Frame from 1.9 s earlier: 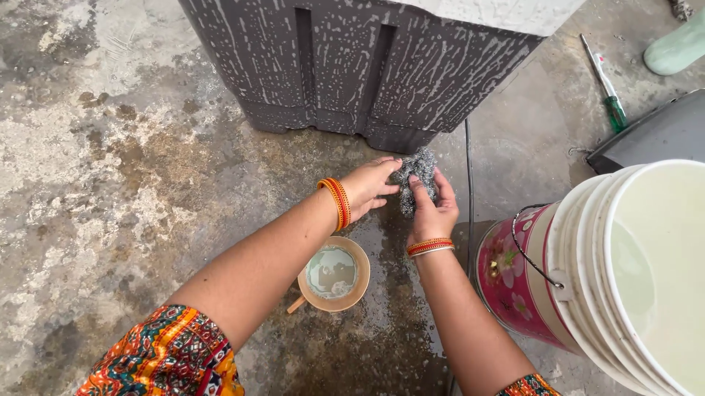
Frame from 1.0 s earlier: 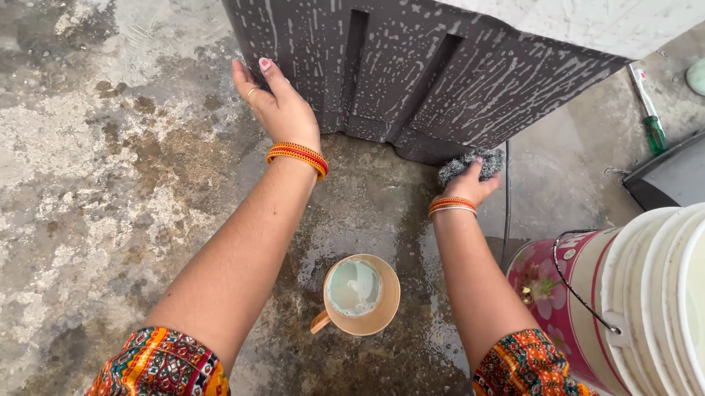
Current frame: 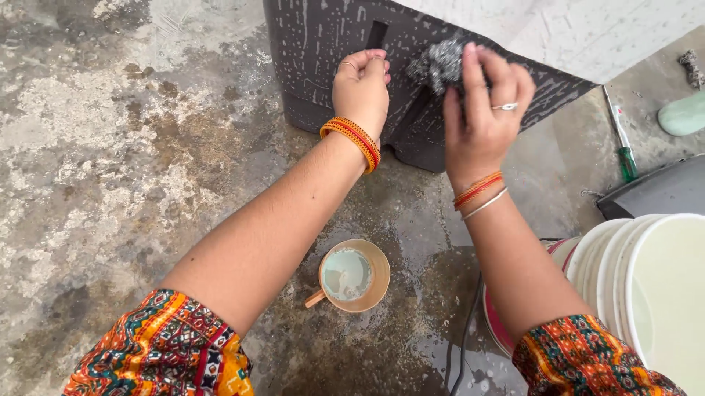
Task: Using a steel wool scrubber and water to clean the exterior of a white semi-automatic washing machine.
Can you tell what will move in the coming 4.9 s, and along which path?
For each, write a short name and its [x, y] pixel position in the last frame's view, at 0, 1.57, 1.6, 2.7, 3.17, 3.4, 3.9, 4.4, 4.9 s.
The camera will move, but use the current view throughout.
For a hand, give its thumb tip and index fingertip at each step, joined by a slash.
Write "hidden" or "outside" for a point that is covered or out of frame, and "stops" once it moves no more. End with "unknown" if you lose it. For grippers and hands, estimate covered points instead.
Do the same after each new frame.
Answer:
steel wool scrubber: [439, 64] hidden hidden hidden outside outside outside hidden hidden
left hand: [379, 60]/[382, 55] outside outside outside outside outside outside outside outside

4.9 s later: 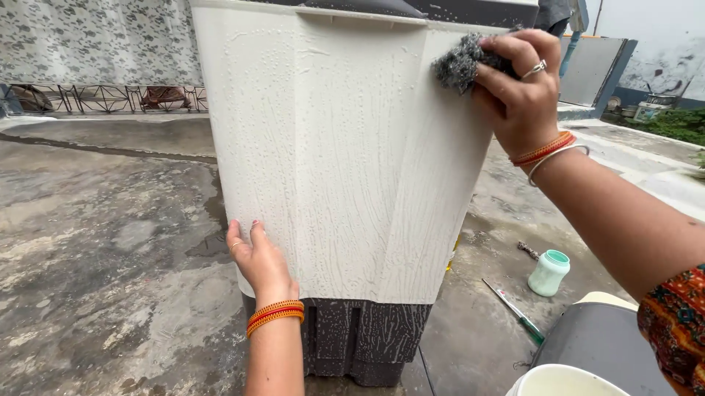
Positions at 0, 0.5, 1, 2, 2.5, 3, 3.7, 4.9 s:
steel wool scrubber: [463, 63] [464, 53] outside [348, 18] [381, 18] [344, 1] [537, 10] [439, 263]
left hand: [255, 224]/[235, 219] [266, 218]/[243, 215] [273, 220]/[246, 215] [268, 211]/[245, 209] [241, 225]/[227, 214] [240, 211]/[230, 194] [280, 203]/[274, 187] [241, 267]/[208, 264]
right hand: [467, 106]/[462, 95] [464, 84]/[460, 70] [497, 29]/[499, 15] [352, 31]/[370, 22] [384, 40]/[379, 18] [352, 22]/outside [515, 39]/[524, 21] [441, 255]/[434, 251]

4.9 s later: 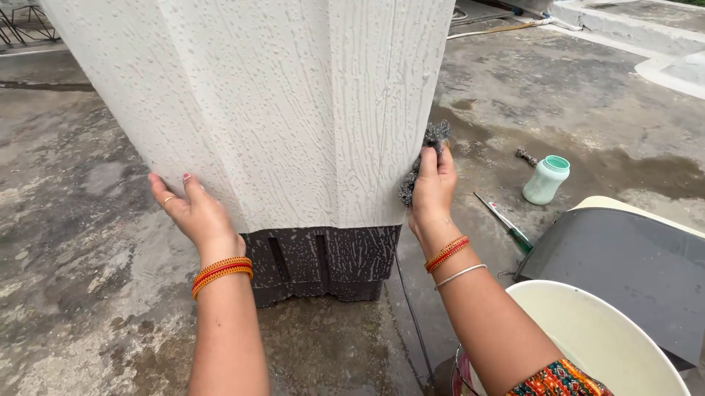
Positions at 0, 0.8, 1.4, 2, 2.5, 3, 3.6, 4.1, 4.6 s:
steel wool scrubber: [425, 160] [434, 155] [375, 188] [364, 201] hidden hidden hidden [339, 152] [373, 245]
left hand: [190, 178]/[152, 177] [276, 192]/[209, 201] [350, 201]/[315, 183] [241, 182]/[213, 185] [232, 203]/[214, 222] [217, 226]/[224, 242] [209, 253]/[223, 266] [211, 226]/[222, 234] [275, 249]/[281, 254]
right hand: [427, 151]/[419, 147] [428, 155]/[421, 150] [376, 211]/[374, 196] [375, 210]/[369, 207] unknown

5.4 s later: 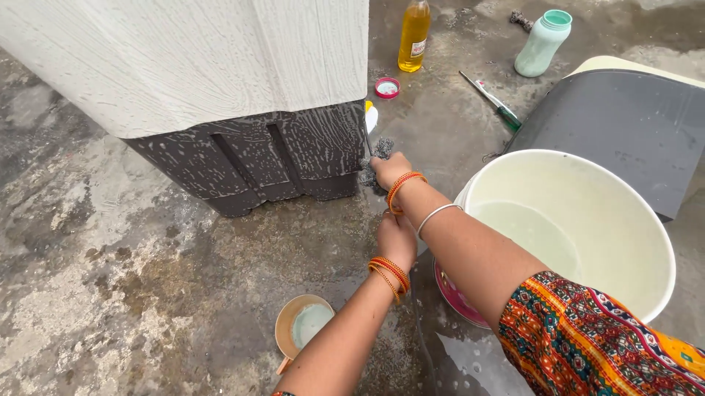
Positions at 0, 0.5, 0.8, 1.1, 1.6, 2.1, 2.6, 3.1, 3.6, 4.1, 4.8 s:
steel wool scrubber: [378, 161] [385, 212] [380, 252] [381, 269] [360, 162] [509, 170] [552, 230] [635, 275] outside outside [520, 195]
white and pink bucket: [556, 233] [556, 233] [556, 233] [556, 233] [556, 233] [556, 233] [548, 246] [670, 300] outside outside [686, 336]
grey power cord: [393, 220] [389, 218] [392, 259] [395, 281] [369, 281] [410, 262] [414, 189] stops
left hand: [407, 212]/[408, 216] [352, 176]/[389, 197] [374, 192]/[385, 195] [365, 213]/[374, 220] [359, 222]/[368, 226] [402, 226]/[384, 240] [477, 190]/[461, 180] [584, 227]/[560, 210] [657, 249]/[630, 229] outside [512, 170]/[518, 175]
right hand: [377, 153]/[384, 152] [381, 203]/[387, 206] [373, 253]/[387, 236] [377, 264]/[382, 241] [358, 183]/[358, 182] [496, 143]/[478, 153] [543, 235]/[539, 226] [602, 274]/[593, 262] [681, 298]/[679, 293] outside [652, 163]/[698, 182]

